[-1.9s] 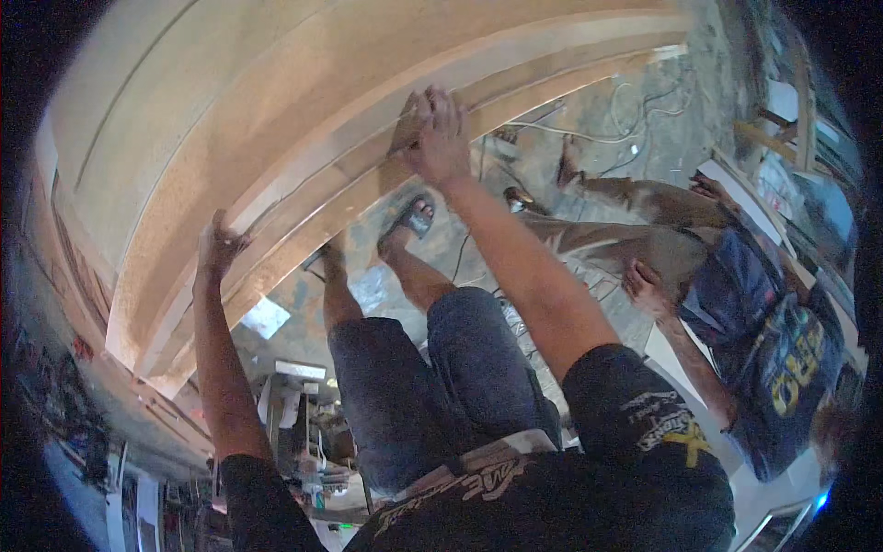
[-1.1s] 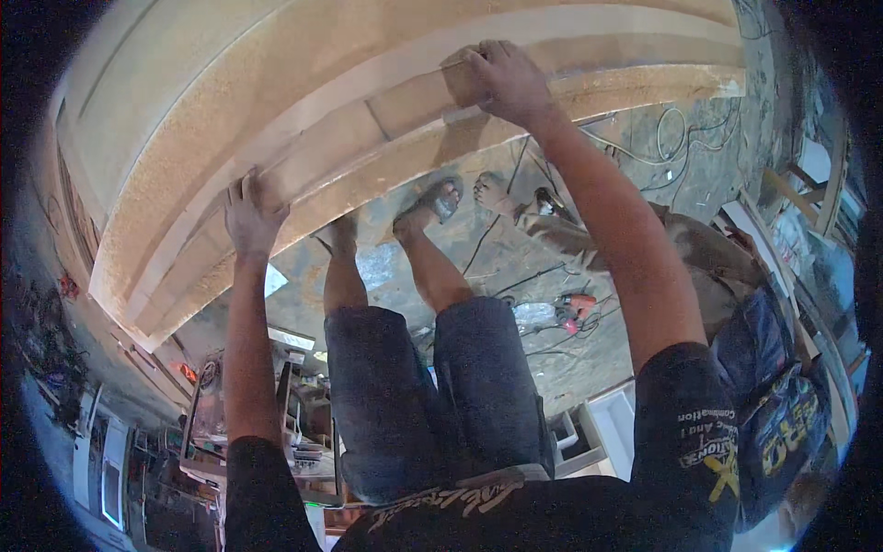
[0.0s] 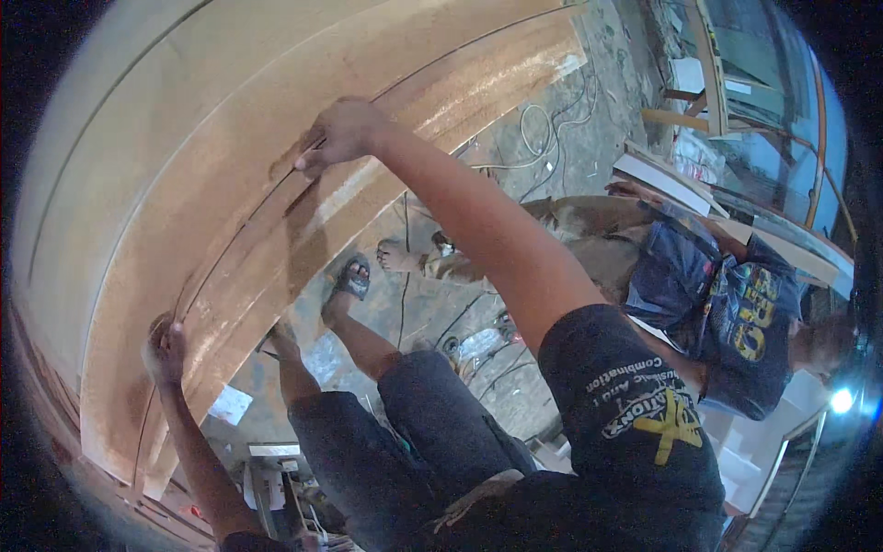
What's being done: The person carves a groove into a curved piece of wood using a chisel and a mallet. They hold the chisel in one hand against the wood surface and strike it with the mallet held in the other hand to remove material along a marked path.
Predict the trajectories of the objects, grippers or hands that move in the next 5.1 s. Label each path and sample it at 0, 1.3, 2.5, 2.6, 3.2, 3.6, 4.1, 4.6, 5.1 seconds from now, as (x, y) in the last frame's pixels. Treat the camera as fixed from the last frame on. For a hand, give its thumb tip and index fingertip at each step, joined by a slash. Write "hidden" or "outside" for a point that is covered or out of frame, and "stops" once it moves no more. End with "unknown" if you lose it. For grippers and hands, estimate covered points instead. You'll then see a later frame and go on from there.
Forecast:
long wooden strip assembly: (241, 235) (228, 264) (241, 251) (244, 256) (232, 329) (226, 269) (201, 265) (299, 175) (336, 169)
wooden-handled chisel: hidden hidden hidden hidden hidden hidden (364, 317) (554, 160) (620, 94)
left hand: (175, 325)/(169, 315) (200, 330)/(203, 294) (206, 321)/(204, 288) (206, 318)/(202, 285) (200, 305)/(171, 292) (208, 316)/(198, 290) (184, 327)/(161, 301) (359, 121)/(337, 98) (341, 171)/(330, 156)
right hand: (301, 172)/(314, 151) (287, 142)/(331, 137) (332, 128)/(344, 117) (333, 126)/(345, 115) (362, 374)/(376, 356) (295, 271)/(305, 270) (381, 316)/(379, 321) (555, 184)/(545, 192) (628, 101)/(629, 117)

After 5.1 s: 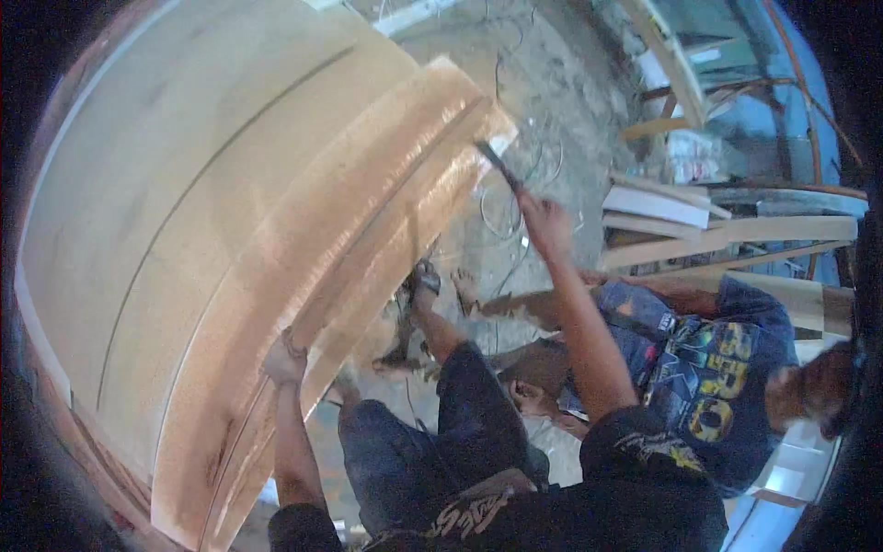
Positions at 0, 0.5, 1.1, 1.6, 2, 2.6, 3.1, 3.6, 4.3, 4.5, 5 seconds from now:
long wooden strip assembly: (297, 338) (288, 327) (345, 252) (352, 247) (346, 250) (347, 256) (347, 244) (348, 256) (346, 259) (350, 263) (350, 265)
wooden-handled chisel: (516, 186) (502, 136) (496, 109) (509, 105) (501, 96) (495, 83) (488, 89) (492, 98) (460, 115) (478, 126) (474, 132)
left hand: (300, 340)/(290, 329) (293, 349)/(274, 334) (380, 206)/(357, 209) (386, 204)/(367, 214) (387, 205)/(364, 217) (386, 205)/(365, 214) (386, 196)/(367, 198) (391, 202)/(366, 216) (389, 200)/(365, 216) (395, 201)/(372, 218) (395, 193)/(377, 211)
right hand: (524, 194)/(537, 204) (508, 141)/(521, 143) (513, 114)/(520, 115) (528, 110)/(526, 106) (520, 100)/(519, 98) (510, 79)/(521, 80) (491, 80)/(510, 84) (501, 94)/(506, 94) (464, 107)/(475, 107) (486, 122)/(486, 119) (489, 132)/(482, 128)

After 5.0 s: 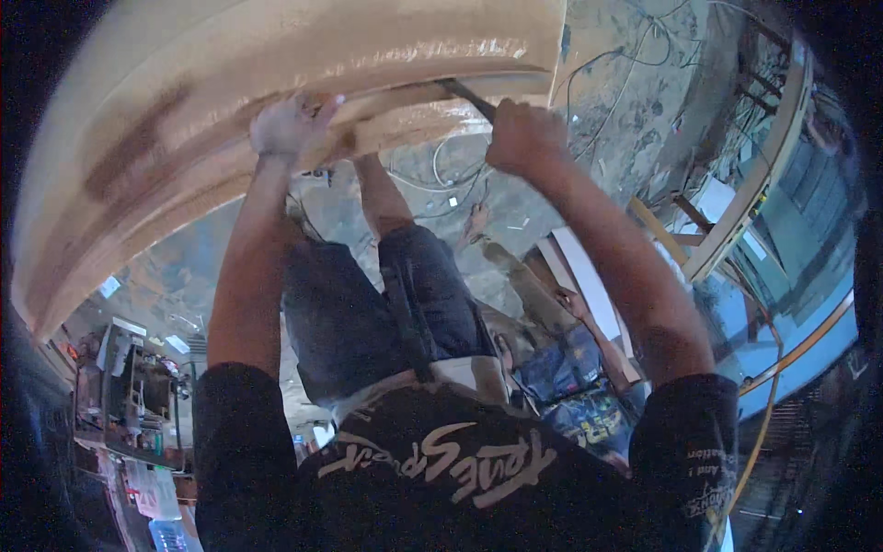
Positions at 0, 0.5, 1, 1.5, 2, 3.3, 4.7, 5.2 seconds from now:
long wooden strip assembly: (228, 149) (214, 157) (220, 147) (205, 146) (194, 147) (182, 147) (140, 190) (130, 197)
wooden-handled chisel: (490, 112) (499, 104) (488, 108) (442, 75) (415, 97) (315, 78) (153, 196) (147, 142)
left hand: (338, 96)/(310, 96) (348, 93)/(314, 96) (364, 81)/(324, 86) (289, 129)/(259, 87) (179, 174)/(164, 158) (184, 166)/(162, 146) (113, 211)/(101, 200) (123, 215)/(106, 179)
right hand: (504, 132)/(505, 116) (523, 133)/(520, 114) (534, 117)/(533, 101) (432, 82)/(466, 78) (423, 99)/(447, 92) (306, 58)/(321, 57) (145, 182)/(158, 186) (133, 96)/(146, 96)

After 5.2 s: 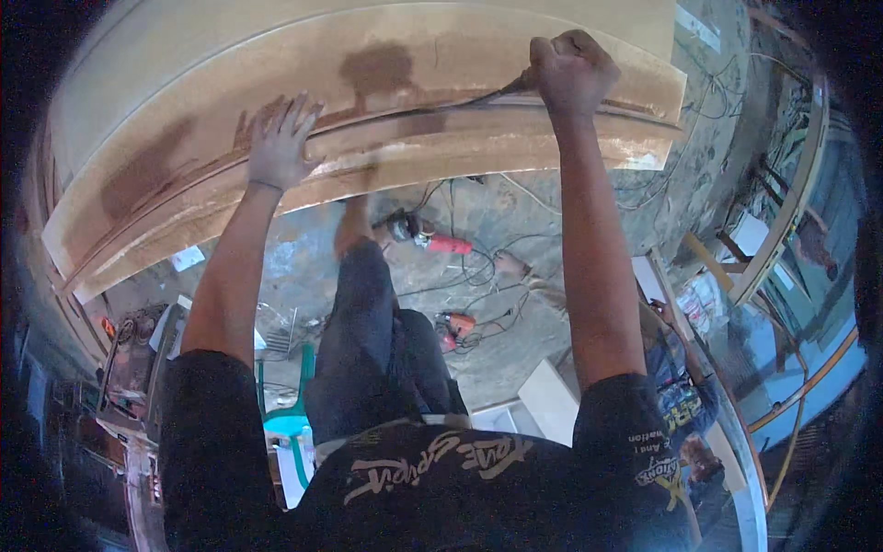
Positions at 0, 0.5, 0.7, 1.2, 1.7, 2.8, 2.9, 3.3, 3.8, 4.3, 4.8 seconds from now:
long wooden strip assembly: (345, 131) (347, 138) (351, 135) (344, 138) (333, 137) (334, 136) (329, 138) (294, 149) (271, 163) (243, 154) (258, 171)
wooden-handled chisel: (527, 81) (532, 60) (537, 73) (440, 112) (422, 53) (434, 120) (371, 152) (327, 157) (328, 122) (311, 68) (327, 140)
left hand: (318, 150)/(318, 97) (328, 155)/(313, 99) (323, 155)/(305, 100) (326, 162)/(305, 107) (325, 156)/(311, 93) (328, 159)/(315, 103) (330, 156)/(316, 102) (288, 158)/(251, 120) (149, 184)/(154, 229) (152, 169)/(138, 215) (159, 183)/(159, 221)
right hand: (545, 38)/(553, 49) outside/(546, 4) (548, 35)/(555, 40) (430, 91)/(449, 91) outside (425, 99)/(441, 97) (382, 149)/(393, 143) (326, 157)/(330, 145) (321, 97)/(332, 88) (303, 41)/(322, 39) (325, 113)/(371, 99)

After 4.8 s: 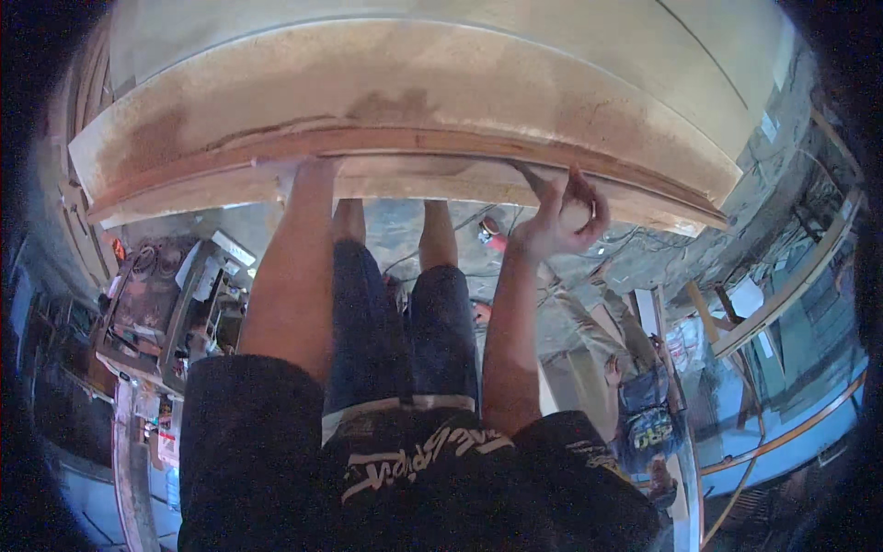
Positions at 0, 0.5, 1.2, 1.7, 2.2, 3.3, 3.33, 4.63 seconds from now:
long wooden strip assembly: (393, 149) (376, 152) (362, 149) (364, 152) (362, 150) (342, 145) (341, 146) (327, 158)
wooden-handled chisel: (549, 193) (550, 186) (563, 140) (557, 131) (561, 118) (549, 103) (550, 105) (392, 113)
left hand: (268, 126)/(251, 165) (263, 130)/(257, 165) (262, 129)/(265, 159) (261, 134)/(270, 160) (260, 139)/(274, 161) (262, 152)/(296, 158) (261, 152)/(296, 158) (259, 143)/(292, 144)
right hand: (558, 173)/(595, 182) (546, 160)/(552, 173) (552, 117)/(569, 125) (555, 99)/(573, 99) (555, 83)/(572, 90) (549, 61)/(557, 77) (548, 63)/(556, 78) (367, 85)/(387, 72)

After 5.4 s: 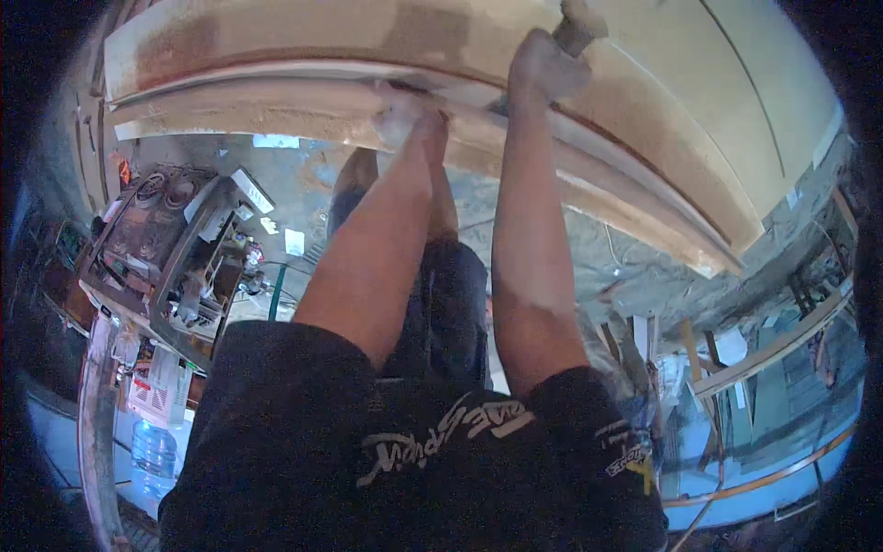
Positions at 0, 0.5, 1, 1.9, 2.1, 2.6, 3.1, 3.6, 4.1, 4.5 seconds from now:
long wooden strip assembly: (455, 103) (372, 93) (273, 91) (243, 86) (244, 78) (225, 86) (322, 94) (219, 79) (261, 92) (252, 91)
wooden-handled chisel: (545, 62) (513, 114) (321, 104) (274, 54) (326, 21) (310, 23) (238, 113) (218, 20) (221, 107) (276, 111)
left hand: (385, 74)/(395, 106) (381, 81)/(377, 105) (165, 110)/(155, 126) (122, 109)/(137, 105) (128, 98)/(141, 107) (128, 105)/(132, 127) (178, 89)/(188, 103) (126, 110)/(137, 125) (144, 101)/(161, 117) (128, 100)/(145, 101)
right hand: (541, 27)/(543, 38) (527, 88)/(550, 95) (312, 78)/(320, 64) (271, 26)/(291, 5) outside outside (225, 98)/(242, 88) (209, 8)/(216, 10) (213, 93)/(216, 86) (267, 78)/(275, 80)

